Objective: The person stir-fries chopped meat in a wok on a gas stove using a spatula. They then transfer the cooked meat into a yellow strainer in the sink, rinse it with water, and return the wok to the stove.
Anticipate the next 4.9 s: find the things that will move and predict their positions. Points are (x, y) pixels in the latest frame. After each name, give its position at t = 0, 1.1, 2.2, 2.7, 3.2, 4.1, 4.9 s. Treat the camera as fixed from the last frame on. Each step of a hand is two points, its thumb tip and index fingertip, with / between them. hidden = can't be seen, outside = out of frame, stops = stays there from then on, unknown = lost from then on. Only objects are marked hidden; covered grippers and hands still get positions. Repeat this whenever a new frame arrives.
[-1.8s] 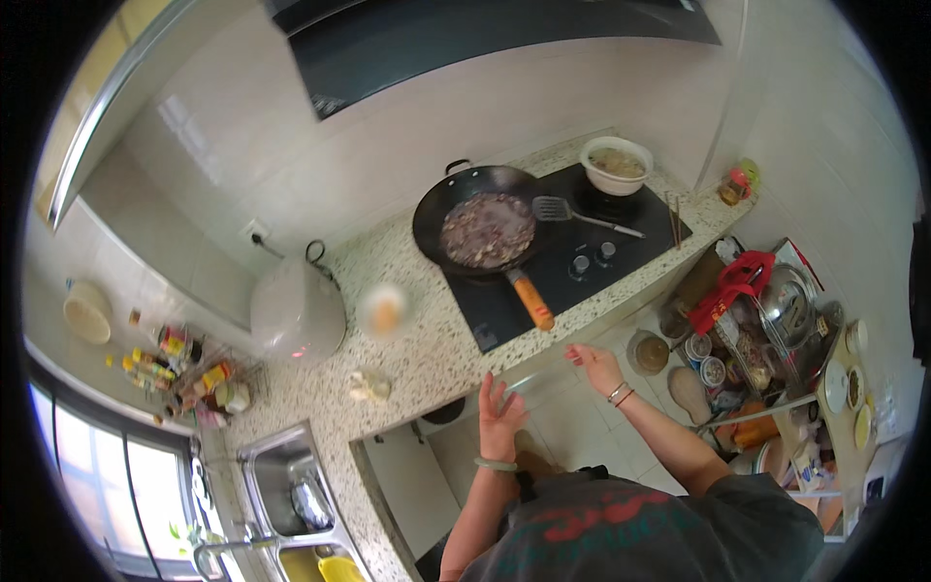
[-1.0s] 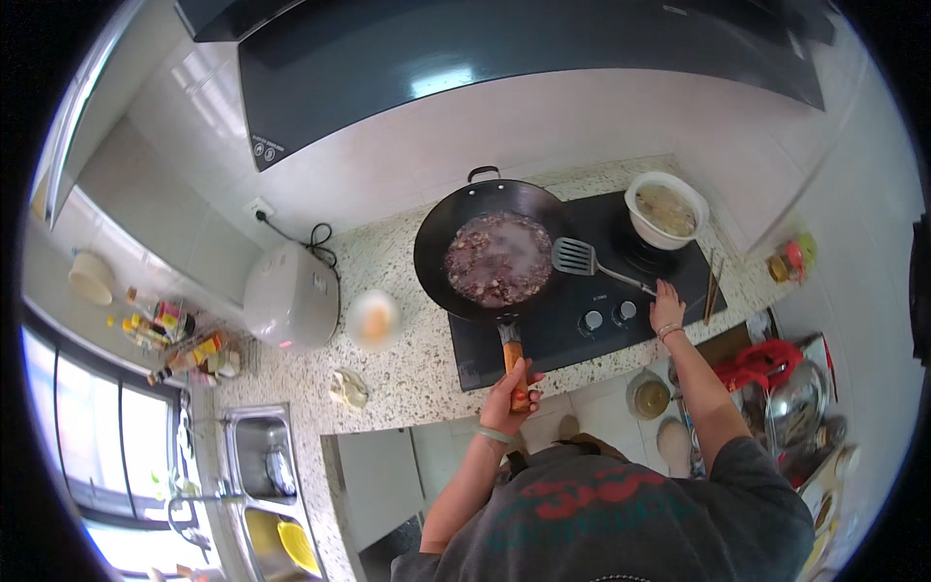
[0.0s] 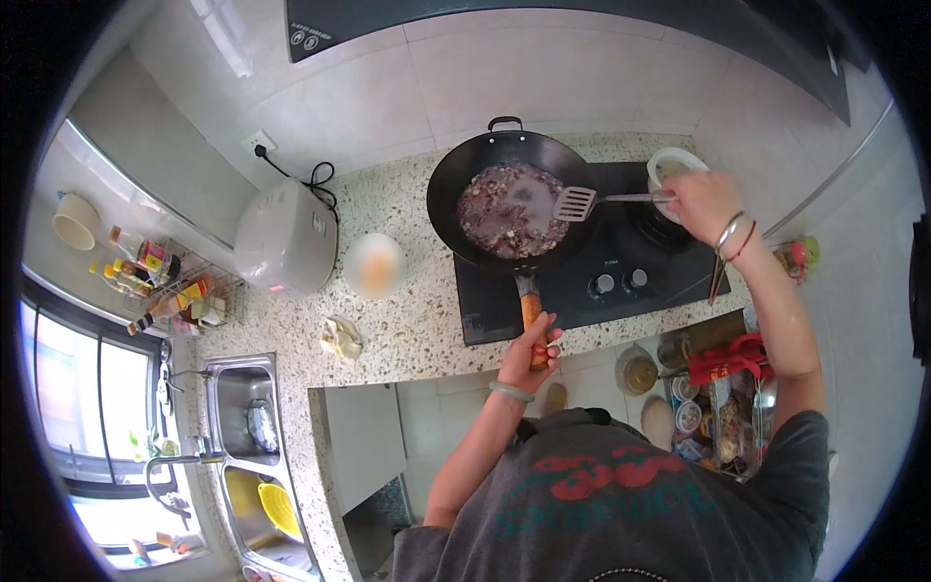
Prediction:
metal slotted spatula: (611, 199) (597, 180) (565, 232) (549, 182) (576, 220) (584, 190) (565, 210)
right hand: (677, 201)/(677, 197) (651, 174)/(646, 169) (618, 221)/(619, 215) (596, 187)/(598, 190) (643, 213)/(639, 204) (641, 190)/(637, 186) (624, 203)/(625, 199)

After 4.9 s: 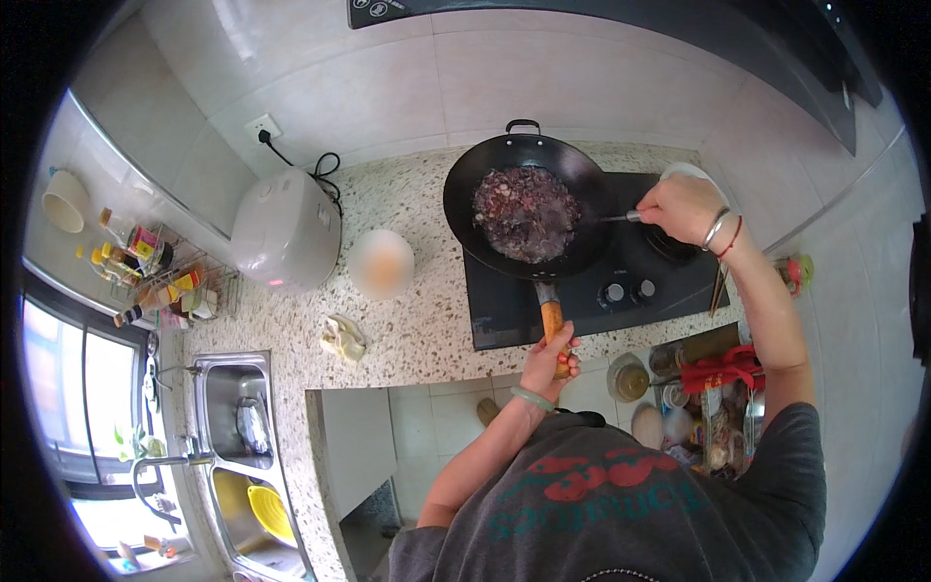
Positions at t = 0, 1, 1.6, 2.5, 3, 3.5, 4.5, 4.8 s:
metal slotted spatula: (591, 220) (603, 215) (579, 190) (551, 172) (602, 246) (604, 235) (584, 216) (609, 219)
right hand: (650, 217)/(650, 213) (663, 213)/(658, 205) (637, 202)/(637, 195) (603, 171)/(588, 165) (674, 281)/(652, 264) (651, 270)/(642, 248) (623, 241)/(614, 236) (659, 249)/(647, 229)

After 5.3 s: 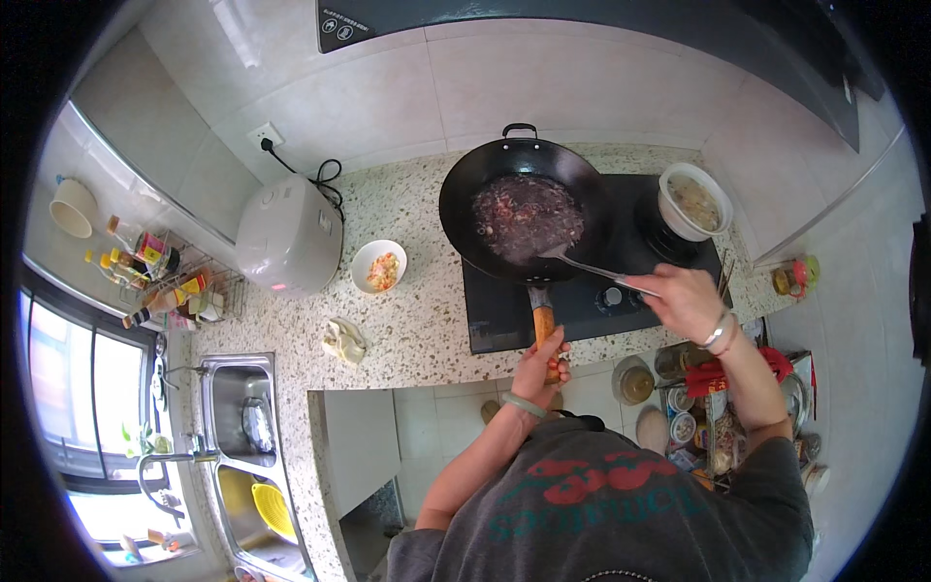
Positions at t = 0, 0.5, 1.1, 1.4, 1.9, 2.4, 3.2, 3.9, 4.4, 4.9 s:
metal slotted spatula: (592, 269) (596, 236) (562, 246) (557, 199) (583, 247) (572, 241) (587, 242) (576, 203) (562, 188) (603, 195)
right hand: (654, 298)/(633, 280) (662, 266)/(651, 246) (582, 265)/(574, 248) (596, 228)/(585, 209) (642, 291)/(628, 269) (626, 281)/(612, 261) (644, 275)/(635, 255) (622, 226)/(621, 228) (634, 211)/(629, 195) (647, 201)/(647, 195)

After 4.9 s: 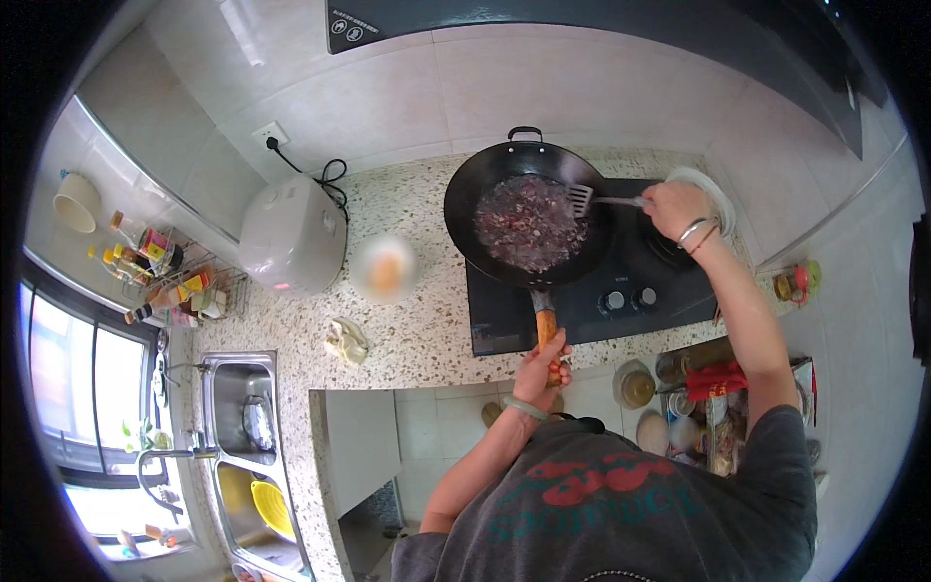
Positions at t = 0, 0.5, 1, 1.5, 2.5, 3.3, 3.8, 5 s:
metal slotted spatula: (607, 199) (626, 203) (609, 206) (563, 236) (538, 207) (567, 260) (588, 239) (588, 252)
right hand: (651, 206)/(651, 200) (671, 203)/(671, 198) (664, 205)/(661, 197) (603, 225)/(609, 232) (574, 205)/(581, 225) (611, 299)/(611, 315) (626, 294)/(613, 303) (618, 297)/(624, 303)

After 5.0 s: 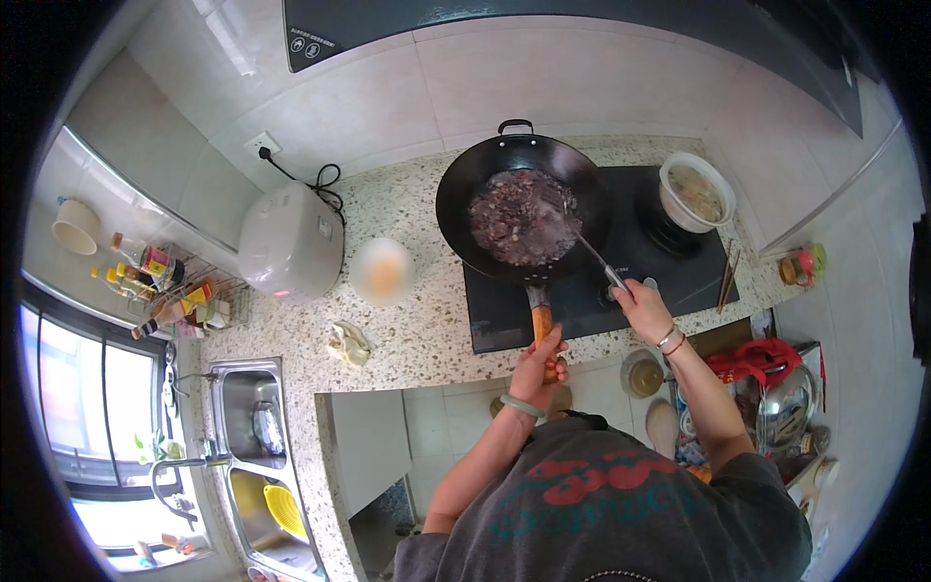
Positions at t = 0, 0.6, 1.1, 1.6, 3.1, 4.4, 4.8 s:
metal slotted spatula: (585, 244) (581, 258) (604, 228) (567, 225) (623, 266) (561, 237) (539, 204)
right hand: (617, 290)/(623, 295) (620, 303)/(623, 303) (640, 279)/(646, 281) (611, 259)/(604, 270) (691, 298)/(675, 277) (579, 255)/(572, 237) (580, 240)/(571, 223)

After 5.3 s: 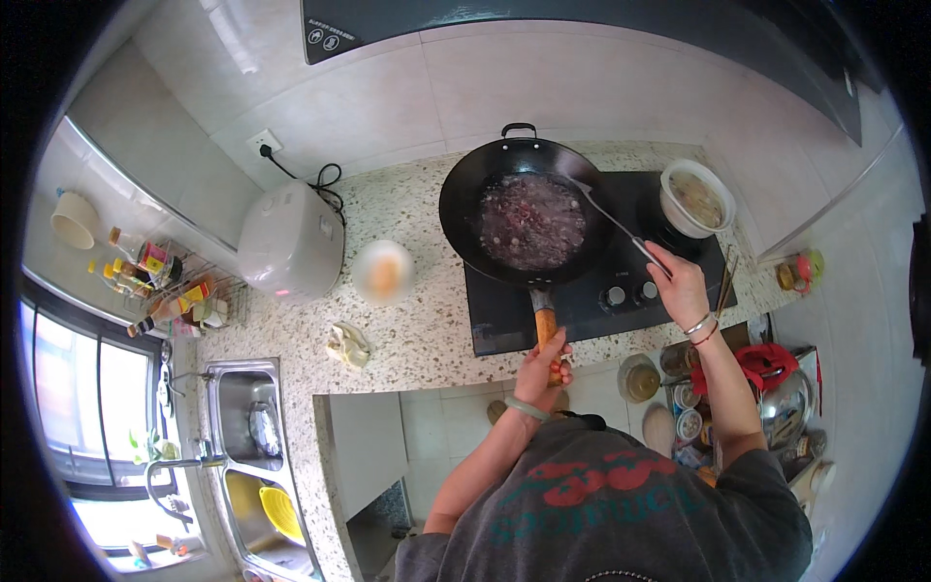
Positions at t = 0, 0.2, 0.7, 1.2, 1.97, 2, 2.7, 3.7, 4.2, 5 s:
metal slotted spatula: (614, 221) (609, 233) (569, 209) (574, 242) (539, 235) (527, 229) (574, 217) (581, 215) (603, 248) (587, 254)
right hand: (651, 266)/(648, 244) (647, 279)/(645, 259) (600, 247)/(594, 227) (630, 280)/(634, 260) (588, 243)/(585, 235) (578, 238)/(575, 232) (611, 252)/(616, 243) (608, 257)/(614, 242) (632, 286)/(633, 276) (644, 281)/(643, 267)

